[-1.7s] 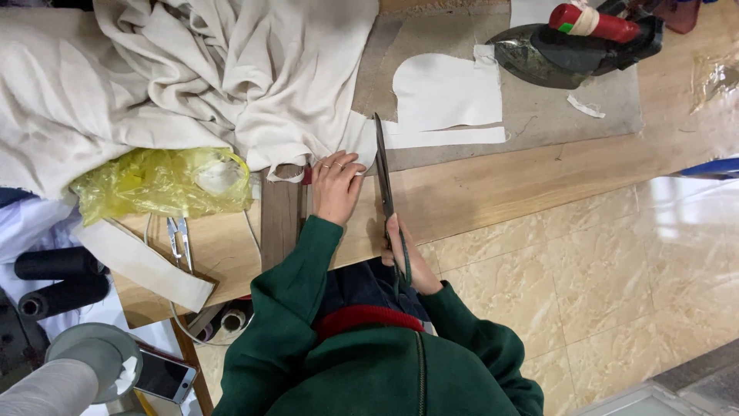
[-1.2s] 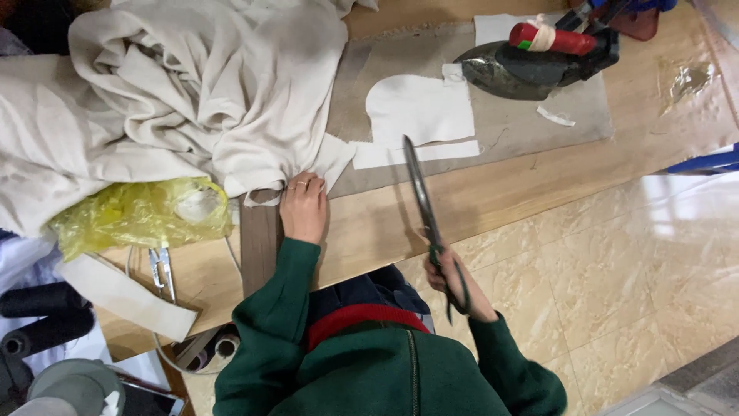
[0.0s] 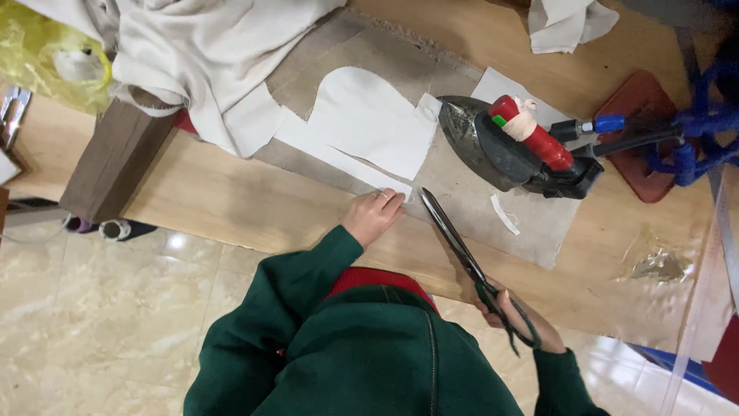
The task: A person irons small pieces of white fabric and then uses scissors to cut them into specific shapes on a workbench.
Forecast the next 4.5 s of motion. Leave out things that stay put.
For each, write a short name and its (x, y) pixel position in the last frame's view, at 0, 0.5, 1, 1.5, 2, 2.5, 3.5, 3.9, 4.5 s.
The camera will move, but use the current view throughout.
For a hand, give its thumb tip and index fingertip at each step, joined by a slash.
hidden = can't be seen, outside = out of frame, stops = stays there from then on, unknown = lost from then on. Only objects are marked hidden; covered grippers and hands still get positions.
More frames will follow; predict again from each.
large black tailor scissors: (475, 270) (481, 237) (479, 229) (494, 235) (481, 245) (477, 239) (384, 176) (385, 179) (465, 219)
rounded white fabric piece: (372, 120) (372, 120) (372, 120) (372, 120) (380, 118) (368, 93) (363, 100) stops
white fabric strip: (346, 163) (348, 162) (351, 158) (349, 168) (378, 198) (378, 198) (332, 191) (341, 187) (336, 176)
left hand: (403, 202)/(403, 197) (408, 197)/(405, 199) (409, 197)/(401, 202) (418, 233)/(410, 225) (340, 86)/(335, 91) (384, 161)/(371, 143) (316, 141)/(320, 135) (306, 143)/(305, 142) (391, 167)/(392, 172)
right hand: (499, 292)/(462, 279) (499, 248)/(474, 235) (488, 246)/(475, 220) (515, 253)/(486, 238) (502, 259)/(469, 246) (499, 259)/(464, 252) (403, 183)/(381, 177) (408, 186)/(381, 186) (494, 232)/(465, 252)

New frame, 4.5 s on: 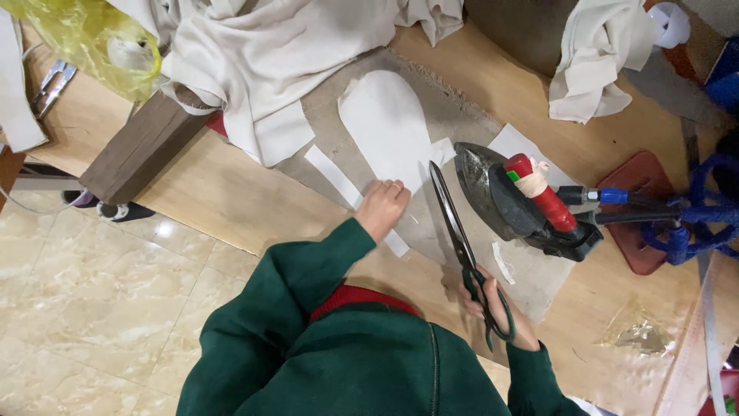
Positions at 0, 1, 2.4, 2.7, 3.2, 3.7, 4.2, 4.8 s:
large black tailor scissors: (466, 257) (459, 277) (456, 276) (447, 263) (438, 250) (435, 247) (420, 223) (408, 203)
left hand: (401, 195)/(401, 199) (319, 103)/(319, 92) (377, 203)/(395, 197) (383, 209)/(395, 201) stops
right hand: (493, 274)/(462, 289) (481, 297)/(459, 311) (472, 284)/(446, 274) (456, 275)/(444, 251) (448, 263)/(437, 241) (445, 259)/(432, 242) (421, 230)/(416, 215) (406, 211)/(404, 198)

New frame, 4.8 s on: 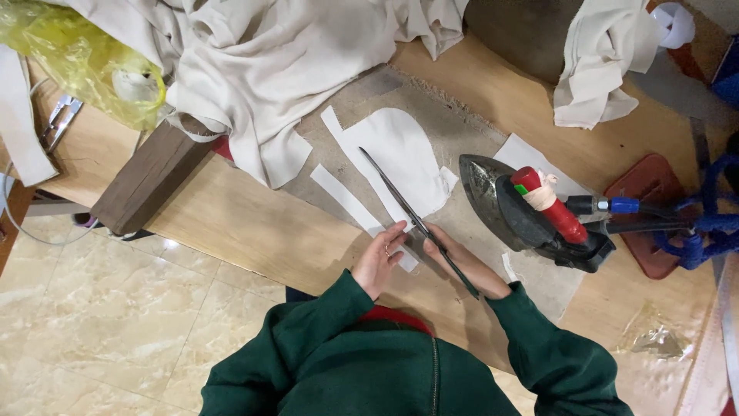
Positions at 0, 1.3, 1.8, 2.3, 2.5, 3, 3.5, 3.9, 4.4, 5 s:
large black tailor scissors: (419, 224) (404, 205) (463, 260) (473, 313) (465, 306) (461, 301) (488, 275) (486, 278) (480, 295) (440, 236)
white fabric strip: (366, 170) (364, 169) (369, 176) (372, 181) (371, 179) (370, 180) (371, 180) (377, 187) (374, 190) (357, 218)
left hand: (392, 232)/(404, 220) (392, 233)/(404, 222) (392, 237)/(405, 228) (390, 242)/(406, 238) (393, 243)/(405, 237) (391, 245)/(404, 235) (403, 242)/(407, 234) (378, 185)/(362, 182) (369, 192)/(367, 200) (356, 228)/(349, 216)
right hand: (419, 235)/(415, 218) (407, 214)/(398, 216) (480, 274)/(449, 263) (491, 337)/(458, 324) (479, 326)/(452, 308) (469, 320)/(458, 295) (502, 305)/(503, 270) (500, 307)/(502, 275) (496, 319)/(478, 292) (458, 250)/(437, 234)

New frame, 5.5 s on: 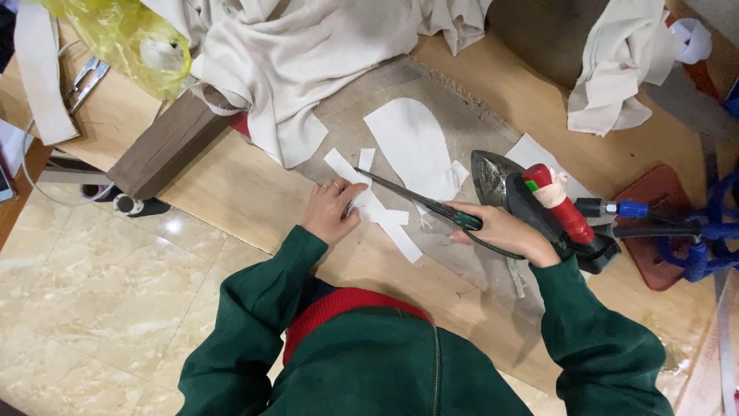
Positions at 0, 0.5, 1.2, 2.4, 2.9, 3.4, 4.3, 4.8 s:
large black tailor scissors: (439, 208) (446, 231) (492, 270) stops
steam iron with red handle: (540, 215) (540, 215) (540, 215) (578, 290) (574, 240) (579, 239) (576, 248) (576, 248)
rounded white fabric piece: (415, 147) (415, 147) (423, 106) (404, 101) stops
white fabric strip: (373, 206) (373, 206) (373, 206) (373, 206) (373, 206) (373, 206) (364, 203) (200, 147)
white fabric strip: (363, 202) (366, 207) (368, 200) (368, 200) (368, 200) (368, 200) (374, 213) (207, 154)
left hand: (357, 207)/(366, 187) (369, 165)/(366, 151) (401, 109)/(400, 100) unknown
right hand: (446, 238)/(442, 202) (440, 270)/(453, 223) (502, 308)/(512, 276) (586, 287)/(603, 272) (574, 235)/(596, 218) (574, 231)/(604, 223) (425, 243)/(429, 220) (384, 159)/(376, 125)

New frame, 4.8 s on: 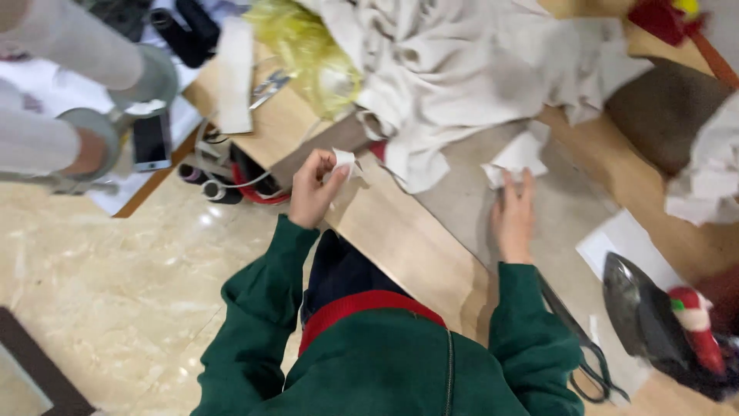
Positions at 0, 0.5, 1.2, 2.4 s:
rounded white fabric piece: (516, 158) (444, 212) (468, 241) (426, 252)
white fabric strip: (344, 162) (284, 108) stops
white fabric strip: (350, 169) (306, 121) stops
left hand: (347, 167)/(336, 165) (386, 168)/(384, 130) (490, 232)/(496, 226) (429, 249)/(433, 242)
right hand: (500, 205)/(503, 174) (455, 215)/(461, 208) (600, 331)/(598, 336) (427, 262)/(433, 259)

